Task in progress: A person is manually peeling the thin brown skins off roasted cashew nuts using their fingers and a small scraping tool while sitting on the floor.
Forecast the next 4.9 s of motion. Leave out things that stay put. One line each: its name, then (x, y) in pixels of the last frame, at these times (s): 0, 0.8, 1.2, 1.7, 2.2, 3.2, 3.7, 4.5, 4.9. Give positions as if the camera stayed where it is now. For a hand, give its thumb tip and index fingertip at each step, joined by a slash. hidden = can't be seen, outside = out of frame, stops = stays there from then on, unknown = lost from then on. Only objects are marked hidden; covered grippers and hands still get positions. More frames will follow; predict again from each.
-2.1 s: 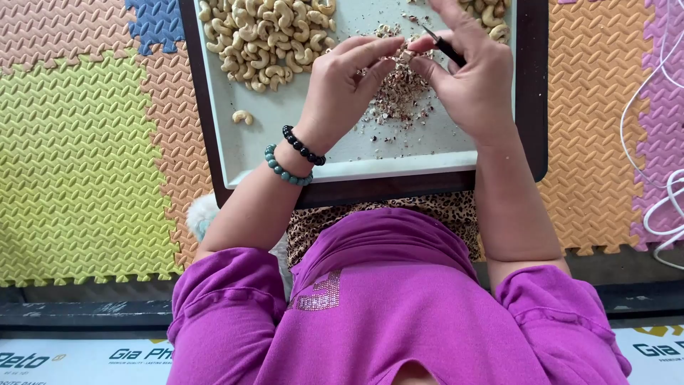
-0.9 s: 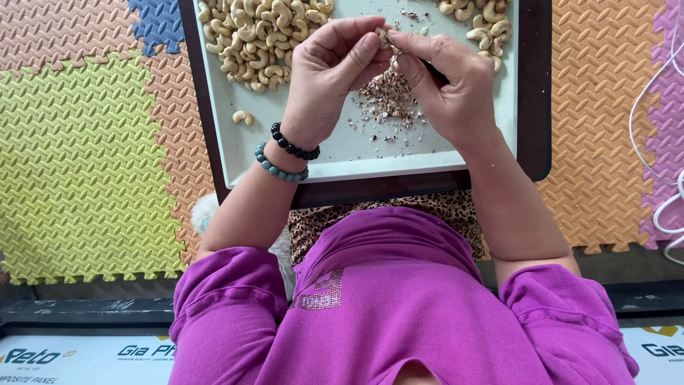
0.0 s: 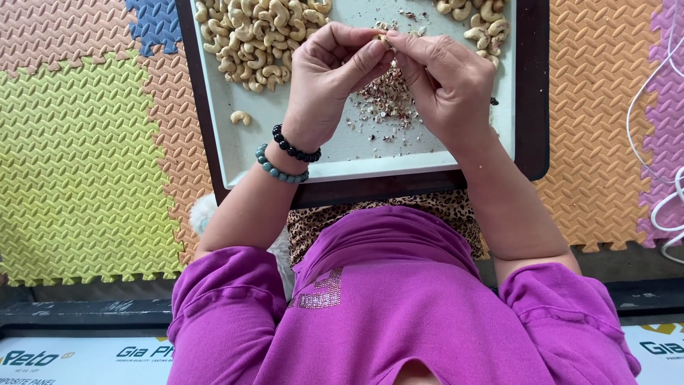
left hand: (373, 52)/(374, 41) (379, 56)/(375, 38) (377, 55)/(375, 34) (380, 57)/(379, 37) (377, 53)/(378, 28) (369, 56)/(380, 38) (369, 51)/(376, 27) (380, 64)/(379, 32) (384, 65)/(382, 31)

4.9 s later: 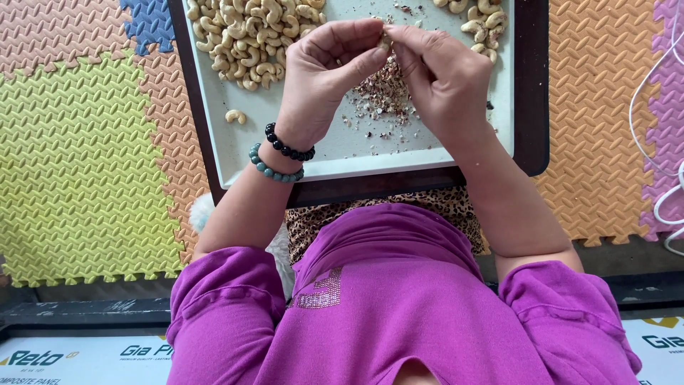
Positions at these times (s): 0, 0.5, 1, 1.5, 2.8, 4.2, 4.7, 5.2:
cashew nut: (385, 42) (382, 36) (381, 36) (373, 32) (373, 34) (380, 41) (382, 42) (385, 49)
left hand: (379, 60)/(376, 25) (374, 56)/(372, 23) (370, 50)/(374, 26) (365, 43)/(373, 13) (374, 51)/(372, 20) (369, 53)/(377, 29) (373, 56)/(379, 27) (373, 58)/(383, 37)
right hand: (395, 45)/(392, 26) (391, 51)/(390, 25) (399, 47)/(397, 21) (393, 51)/(392, 25) (389, 56)/(385, 31) (386, 59)/(385, 43) (384, 61)/(390, 31) (391, 52)/(392, 37)

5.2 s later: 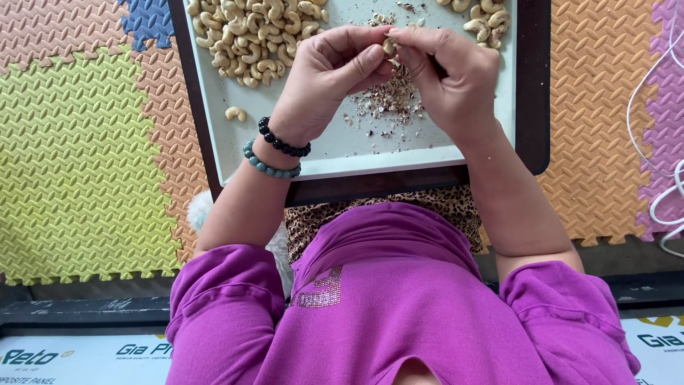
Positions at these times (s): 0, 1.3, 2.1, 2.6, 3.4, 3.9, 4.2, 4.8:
cashew nut: (389, 46) (386, 39) (389, 45) (379, 29) (384, 40) (385, 43) (382, 38) (381, 36)
left hand: (377, 55)/(387, 34) (373, 49)/(385, 22) (382, 60)/(388, 16) (369, 41)/(375, 22) (379, 52)/(381, 31) (381, 56)/(384, 31) (379, 51)/(380, 27) (377, 48)/(381, 22)
right hand: (395, 49)/(396, 34) (398, 47)/(397, 28) (405, 39)/(407, 24) (395, 52)/(394, 26) (397, 53)/(398, 35) (396, 54)/(397, 38) (396, 55)/(396, 31) (395, 54)/(396, 30)

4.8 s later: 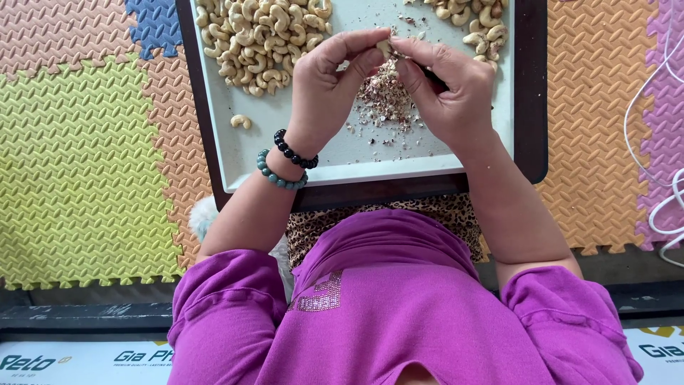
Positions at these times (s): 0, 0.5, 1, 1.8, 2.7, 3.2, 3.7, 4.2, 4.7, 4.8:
small black-handled scraping knife: (433, 77) (446, 75) (438, 76) (427, 77) (436, 78) (442, 75) (440, 77) (442, 76) (454, 73) (470, 65)
cashew nut: (384, 48) (383, 49) (386, 45) (384, 49) (386, 49) (393, 54) (385, 45) (389, 49) (358, 26) hidden
left hand: (380, 59)/(384, 35) (380, 59)/(384, 36) (379, 63)/(377, 42) (384, 70)/(383, 45) (383, 66)/(385, 38) (386, 72)/(390, 44) (379, 59)/(387, 37) (383, 62)/(388, 44) (346, 40)/(357, 25) (285, 9)/outside
right hand: (397, 65)/(398, 43) (405, 57)/(407, 34) (401, 59)/(397, 36) (396, 61)/(392, 42) (398, 65)/(400, 41) (402, 60)/(403, 44) (401, 60)/(405, 36) (403, 59)/(402, 37) (421, 48)/(418, 36) (438, 32)/(444, 11)

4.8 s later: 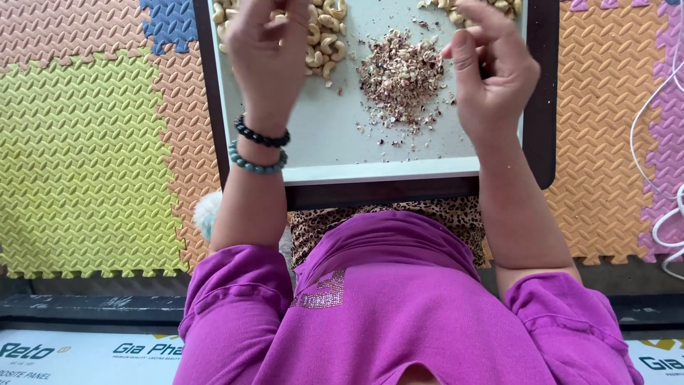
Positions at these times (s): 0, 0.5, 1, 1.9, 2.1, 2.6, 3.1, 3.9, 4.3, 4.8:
small black-handled scraping knife: (483, 66) (533, 37) (536, 78) (457, 54) (453, 37) (447, 76) (448, 75) stops
cashew nut: hidden hidden (497, 89) (414, 63) (402, 44) (398, 36) (400, 33) (401, 36) stops
left hand: (301, 4)/outside (338, 39)/(349, 4) (395, 81)/(423, 59) (408, 72)/(417, 30) (391, 58)/(404, 20) (389, 53)/(399, 17) (393, 53)/(400, 18) (388, 52)/(399, 24) (389, 54)/(400, 30) (385, 52)/(396, 30)
right hand: (453, 32)/(460, 11) (500, 19)/(533, 1) (507, 67)/(543, 7) (418, 50)/outside (446, 31)/(437, 9) (406, 61)/(414, 29) (406, 59)/(411, 27) (412, 51)/(416, 22) (407, 57)/(410, 34) (407, 56)/(411, 26)

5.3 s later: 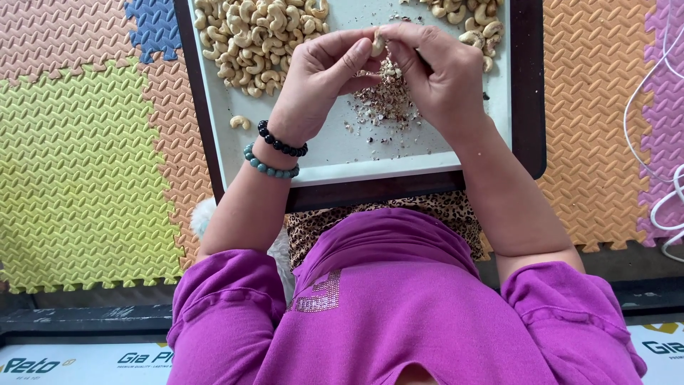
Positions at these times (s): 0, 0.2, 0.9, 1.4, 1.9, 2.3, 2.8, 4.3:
cashew nut: (378, 44) (372, 32) (378, 44) (377, 40) (377, 36) (365, 34) (371, 41) (368, 34)
left hand: (363, 51)/(376, 33) (361, 44)/(370, 16) (364, 55)/(376, 34) (361, 47)/(376, 34) (363, 47)/(372, 21) (369, 61)/(363, 12) (375, 68)/(369, 20) (371, 59)/(367, 16)
right hand: (390, 44)/(384, 27) (383, 54)/(385, 25) (386, 49)/(383, 28) (391, 43)/(387, 23) (387, 46)/(383, 25) (380, 59)/(376, 37) (377, 60)/(381, 30) (385, 47)/(377, 32)

